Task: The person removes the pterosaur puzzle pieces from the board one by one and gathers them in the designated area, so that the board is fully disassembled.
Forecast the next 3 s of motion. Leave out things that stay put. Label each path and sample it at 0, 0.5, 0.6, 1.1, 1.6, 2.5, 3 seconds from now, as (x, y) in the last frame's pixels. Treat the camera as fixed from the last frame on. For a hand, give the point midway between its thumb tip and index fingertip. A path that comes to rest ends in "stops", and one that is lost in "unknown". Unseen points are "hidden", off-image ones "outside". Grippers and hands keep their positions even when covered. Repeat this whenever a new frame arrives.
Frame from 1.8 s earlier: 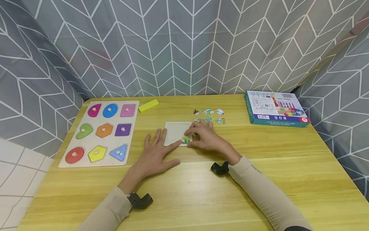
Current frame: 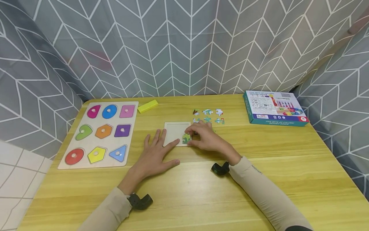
green corner jigsaw piece: (186, 139) (197, 133) (199, 132) (207, 131) (213, 129) (221, 131) (222, 132)
right hand: (185, 139) (196, 133) (198, 132) (206, 131) (211, 127) (220, 131) (221, 131)

